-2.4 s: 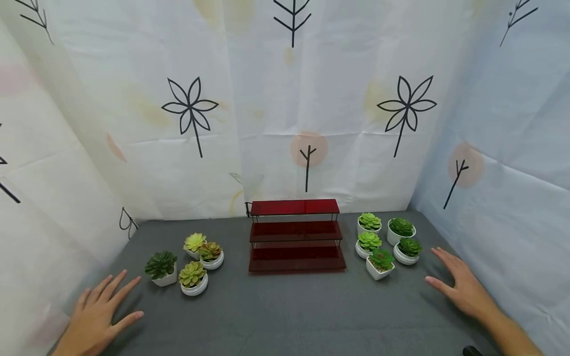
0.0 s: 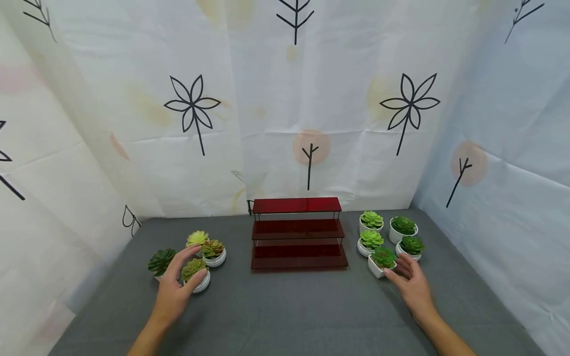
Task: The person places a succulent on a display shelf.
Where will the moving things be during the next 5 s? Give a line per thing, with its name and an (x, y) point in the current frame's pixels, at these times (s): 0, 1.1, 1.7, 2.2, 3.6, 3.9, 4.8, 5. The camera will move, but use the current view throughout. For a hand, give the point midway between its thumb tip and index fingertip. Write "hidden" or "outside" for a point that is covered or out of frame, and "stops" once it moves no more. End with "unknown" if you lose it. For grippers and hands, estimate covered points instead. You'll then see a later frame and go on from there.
green succulent in square white pot: (382, 262) (382, 262) (383, 264) (382, 264) (360, 225) (354, 214) (342, 198) (338, 197)
left hand: (201, 260) (227, 250) (243, 248) (250, 246) (252, 250) stops
right hand: (393, 262) (385, 264) (385, 267) (386, 266) (361, 226) (356, 215) (344, 198) (341, 198)

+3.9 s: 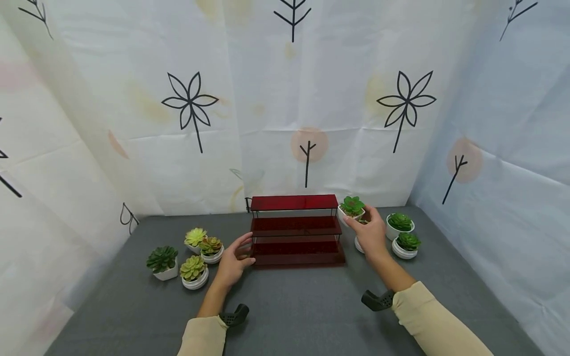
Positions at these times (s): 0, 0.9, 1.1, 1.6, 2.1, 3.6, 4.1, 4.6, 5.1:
green succulent in square white pot: (351, 211) (339, 195) (336, 194) (322, 194) (314, 194) (302, 192) stops
right hand: (353, 212) (342, 195) (339, 195) (326, 194) (319, 195) (306, 195) (304, 196) (304, 196) (308, 201)

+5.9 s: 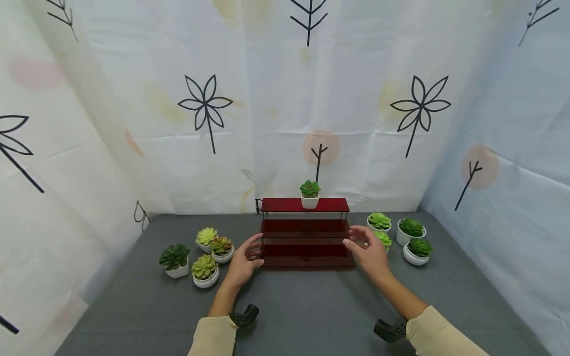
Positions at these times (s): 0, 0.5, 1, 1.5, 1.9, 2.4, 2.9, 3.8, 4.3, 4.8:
lime green succulent in round ribbed pot: (379, 243) (379, 243) (379, 243) (379, 243) (378, 245) (377, 243) (376, 244) (369, 219) (360, 207) (348, 200)
right hand: (347, 236) (372, 254) (389, 252) (388, 249) (381, 248) (380, 248) (379, 249) (371, 222) (360, 210) (349, 204)

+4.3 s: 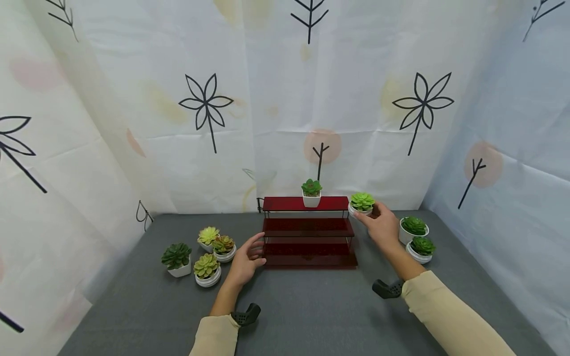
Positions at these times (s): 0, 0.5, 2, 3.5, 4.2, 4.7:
lime green succulent in round ribbed pot: (362, 206) (350, 199) (340, 194) stops
right hand: (362, 209) (351, 202) (341, 197) (348, 197) (367, 215) (379, 229)

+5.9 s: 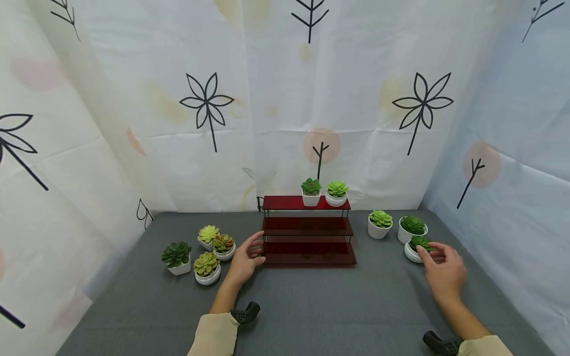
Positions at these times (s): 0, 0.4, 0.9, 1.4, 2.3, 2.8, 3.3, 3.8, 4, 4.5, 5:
dark green succulent in round ribbed pot: (418, 249) (418, 249) (418, 249) (418, 249) (416, 249) (412, 250) (399, 246) (388, 239) (381, 236) (367, 226) (356, 221)
right hand: (426, 247) (431, 249) (429, 247) (427, 249) (421, 252) (417, 252) (403, 247) (390, 241) (382, 238) (370, 226) (358, 222)

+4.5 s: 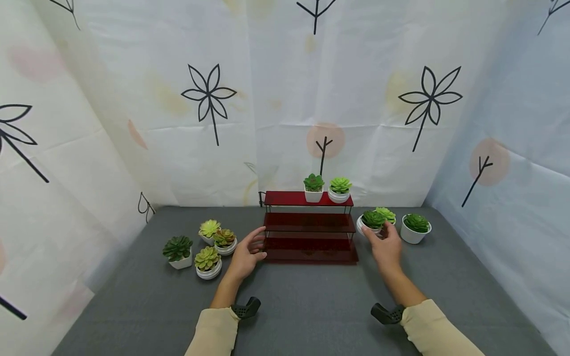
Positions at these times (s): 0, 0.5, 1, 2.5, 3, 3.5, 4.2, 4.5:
dark green succulent in round ribbed pot: (371, 223) (359, 218) (349, 217) (324, 216) (321, 216) (319, 216) stops
right hand: (373, 224) (361, 219) (350, 218) (324, 216) (321, 216) stops

